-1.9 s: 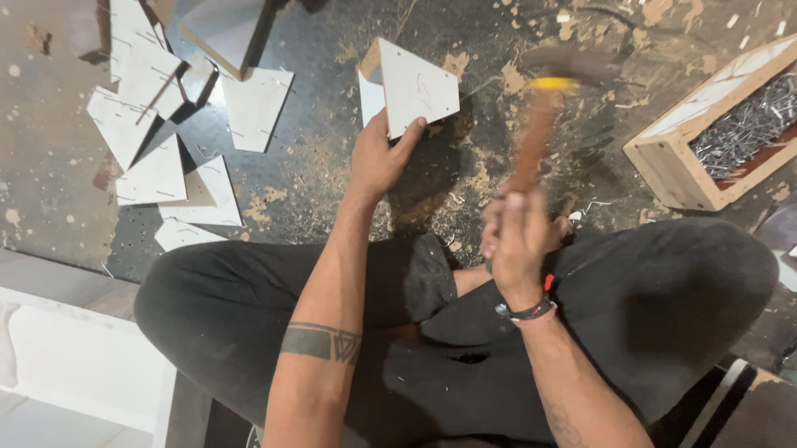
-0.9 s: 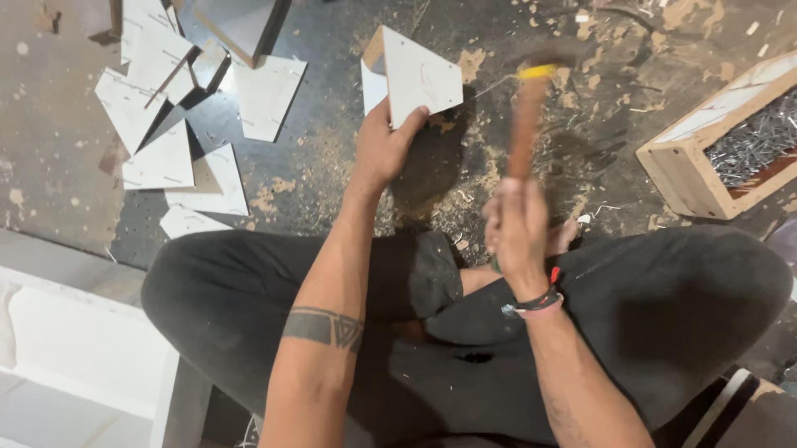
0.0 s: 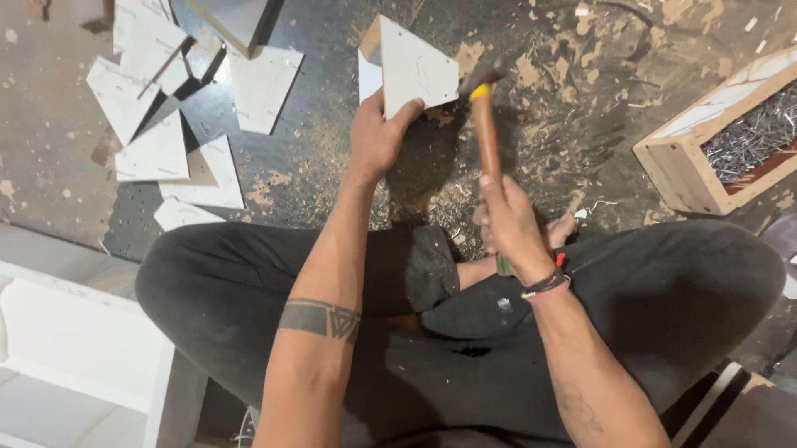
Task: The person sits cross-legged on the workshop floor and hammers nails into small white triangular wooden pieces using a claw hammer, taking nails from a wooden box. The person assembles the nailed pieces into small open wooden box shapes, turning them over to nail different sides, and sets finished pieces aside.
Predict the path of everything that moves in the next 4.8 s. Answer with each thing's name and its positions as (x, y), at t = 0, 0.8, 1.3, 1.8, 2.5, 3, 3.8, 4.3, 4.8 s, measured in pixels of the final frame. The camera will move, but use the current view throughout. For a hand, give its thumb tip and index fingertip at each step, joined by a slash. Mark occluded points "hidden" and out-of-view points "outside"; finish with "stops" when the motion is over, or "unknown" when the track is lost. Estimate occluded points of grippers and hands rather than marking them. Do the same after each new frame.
hammer with wooden handle and yellow band: (488, 149) (542, 147) (569, 143) (564, 132) (473, 145) (468, 143) (552, 135) (581, 131) (553, 156)
right hand: (487, 181)/(484, 197) (505, 181)/(486, 187) (513, 178)/(492, 187) (510, 171)/(486, 188) (475, 166)/(466, 193) (473, 168)/(465, 195) (506, 170)/(479, 187) (512, 177)/(506, 176) (500, 186)/(494, 185)

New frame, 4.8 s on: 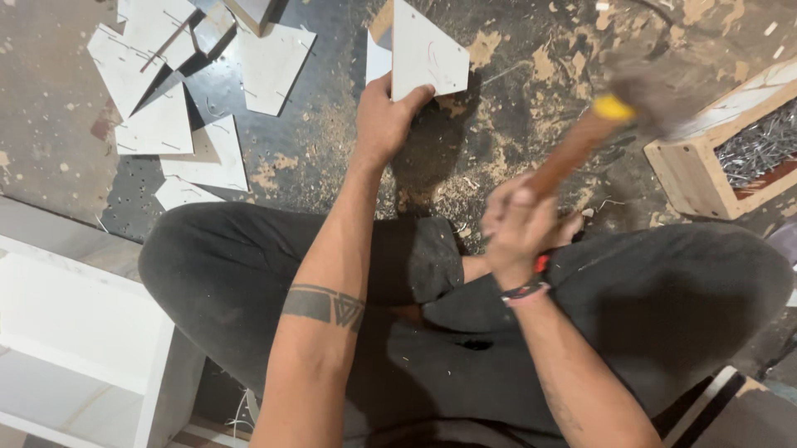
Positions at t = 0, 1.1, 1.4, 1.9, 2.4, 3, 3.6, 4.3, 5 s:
hammer with wooden handle and yellow band: (568, 154) (494, 149) (601, 161) (577, 162) (507, 141) (509, 154) (519, 135) (653, 175) (506, 134)
small tapered white and grey wooden box: (418, 51) (423, 53) (423, 52) (427, 53) (422, 50) (420, 64) (427, 95) (432, 98) (422, 94)
left hand: (427, 90)/(415, 80) (431, 87)/(421, 76) (429, 89)/(418, 80) (433, 89)/(421, 79) (429, 87)/(418, 76) (423, 95)/(411, 88) (430, 116)/(420, 115) (438, 120)/(431, 113) (432, 115)/(423, 108)
right hand: (513, 182)/(505, 181) (484, 177)/(485, 189) (534, 190)/(522, 198) (518, 182)/(509, 188) (492, 177)/(490, 187) (499, 173)/(490, 188) (506, 170)/(491, 182) (559, 192)/(530, 194) (487, 164)/(491, 172)

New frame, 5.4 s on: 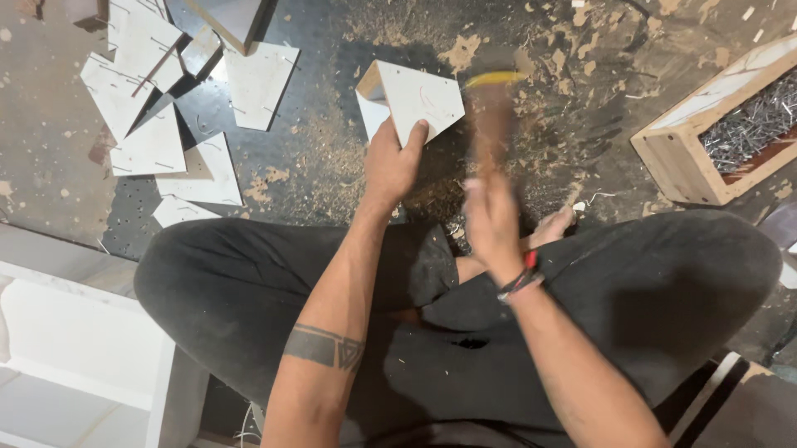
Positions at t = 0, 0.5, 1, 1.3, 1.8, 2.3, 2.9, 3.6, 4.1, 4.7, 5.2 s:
hammer with wooden handle and yellow band: (492, 139) (474, 127) (629, 133) (494, 89) (472, 96) (484, 134) (478, 139) (492, 105) stops
small tapered white and grey wooden box: (410, 102) (408, 101) (409, 100) (400, 96) (399, 95) (400, 95) (395, 112) (474, 150) (478, 147) (506, 123) (462, 174)
left hand: (420, 125)/(411, 116) (424, 124)/(413, 111) (435, 136)/(418, 112) (421, 139)/(409, 99) (416, 140)/(405, 106) (380, 64)/(380, 90) (366, 96)/(372, 97) (431, 141)/(436, 141) (423, 151)/(424, 133) (440, 143)/(447, 99) (411, 125)/(436, 120)
right hand: (490, 171)/(486, 176) (468, 176)/(463, 175) (516, 185)/(501, 181) (495, 149)/(493, 164) (469, 146)/(472, 158) (475, 163)/(477, 175) (464, 166)/(483, 156) (497, 164)/(507, 127) (503, 168)/(534, 117) (485, 178)/(578, 125) (462, 222)/(505, 139)

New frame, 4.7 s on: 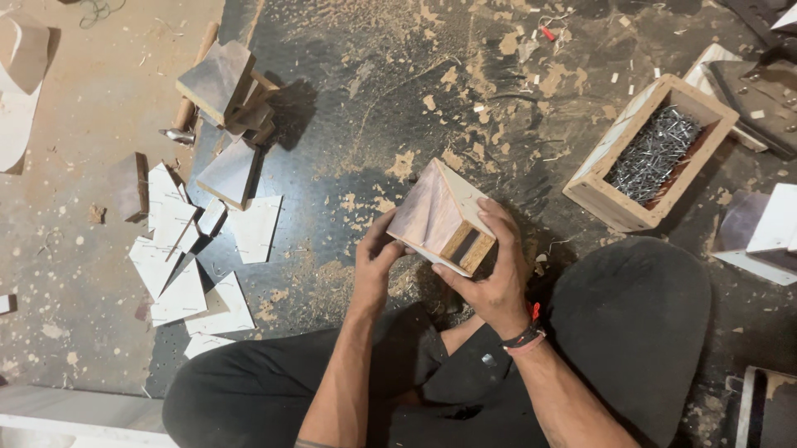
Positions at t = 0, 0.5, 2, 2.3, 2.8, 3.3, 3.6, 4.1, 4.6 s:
hammer with wooden handle and yellow band: (431, 206) (431, 206) (431, 206) (431, 206) (431, 206) (431, 206) (431, 206) (433, 200) (458, 183)
small tapered white and grey wooden box: (442, 218) (426, 264) (439, 272) (483, 236) outside hidden hidden hidden hidden
white trapezoid panel with nails: (255, 229) (255, 229) (255, 229) (255, 229) (255, 229) (255, 229) (255, 229) (268, 211) (408, 215)
grey laminated trapezoid panel: (230, 172) (230, 172) (230, 172) (230, 172) (230, 172) (230, 172) (230, 172) (230, 172) (298, 160)
left hand: (401, 244)/(400, 208) (379, 234)/(401, 224) (394, 224)/(413, 232) (386, 224)/(397, 215) (422, 245)/(429, 240) (438, 242)/(436, 235) (397, 216)/(393, 210) (300, 197)/(266, 184) (354, 202)/(334, 175)
right hand: (435, 266)/(483, 212) (432, 305)/(440, 233) (443, 318)/(461, 230) (494, 280)/(555, 208) outside (664, 197)/(677, 186) (429, 254)/(439, 212) (444, 233)/(446, 196) (459, 219)/(475, 182)

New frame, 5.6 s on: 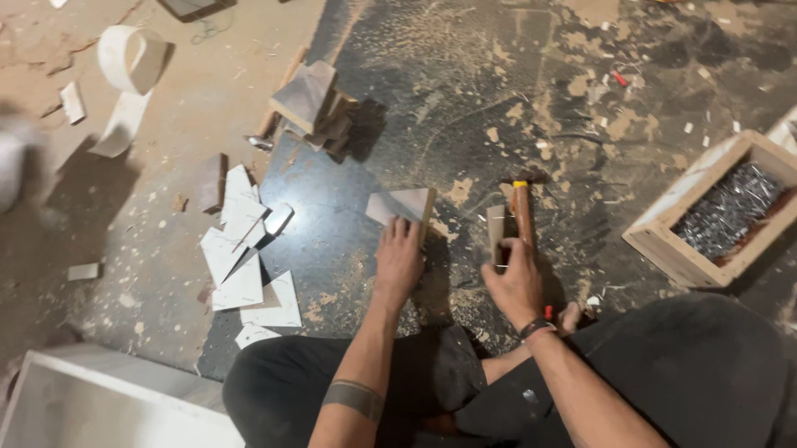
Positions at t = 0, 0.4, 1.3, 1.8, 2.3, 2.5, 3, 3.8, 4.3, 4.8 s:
white trapezoid panel with nails: (497, 234) (496, 235) (497, 222) (460, 222) (455, 213) (452, 215) (455, 216) (452, 221) (446, 224) (433, 211)
grey laminated trapezoid panel: (402, 208) (387, 206) (459, 250) hidden hidden hidden hidden hidden hidden hidden
left hand: (419, 244)/(415, 221) (444, 227)/(424, 187) (449, 283)/(453, 240) (448, 246)/(436, 222) (437, 246)/(432, 230) (435, 246)/(430, 232) (436, 243)/(431, 231) (444, 246)/(424, 238) (436, 240)/(430, 229) (426, 231)/(417, 220)
right hand: (487, 264)/(505, 244) (486, 265)/(506, 239) (499, 254)/(516, 225) (486, 255)/(497, 207) (483, 239)/(481, 194) (483, 238)/(489, 215) (486, 243)/(489, 238) (485, 249)/(489, 244) (482, 245)/(486, 240) (467, 233)/(472, 226)

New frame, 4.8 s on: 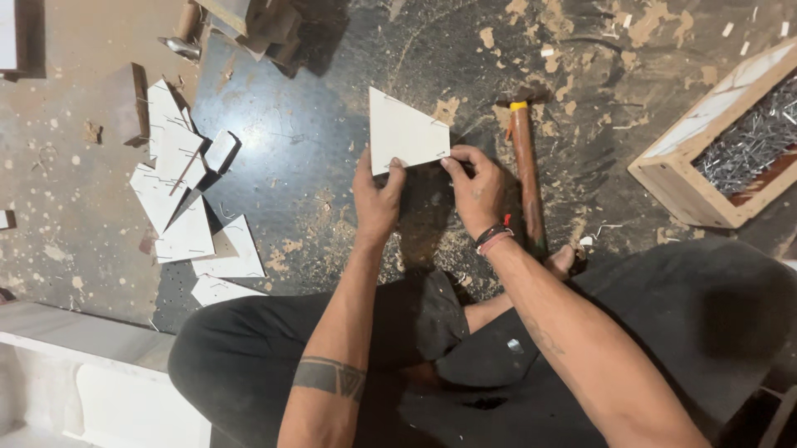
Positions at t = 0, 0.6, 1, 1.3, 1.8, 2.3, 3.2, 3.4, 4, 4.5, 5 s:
hammer with wooden handle and yellow band: (527, 162) (513, 181) (483, 217) (594, 254) (547, 241) (455, 223) (447, 220) (446, 219) (447, 219) (452, 222) (429, 233)
left hand: (397, 159)/(386, 145) (400, 154)/(393, 145) (403, 153)/(395, 143) (404, 155)/(396, 143) (404, 154)/(393, 142) (400, 151)/(387, 137) (399, 152)/(391, 144) (401, 152)/(390, 143) (409, 160)/(368, 119) (411, 164)/(377, 129) (408, 161)/(378, 132)
right hand: (446, 161)/(452, 152) (506, 199)/(502, 188) (487, 231)/(481, 226) (535, 261)/(552, 241) (506, 245)/(506, 230) (467, 238)/(470, 224) (463, 232)/(461, 226) (462, 231)/(461, 231) (461, 231)/(459, 229) (464, 231)/(462, 229) (455, 247)/(452, 239)

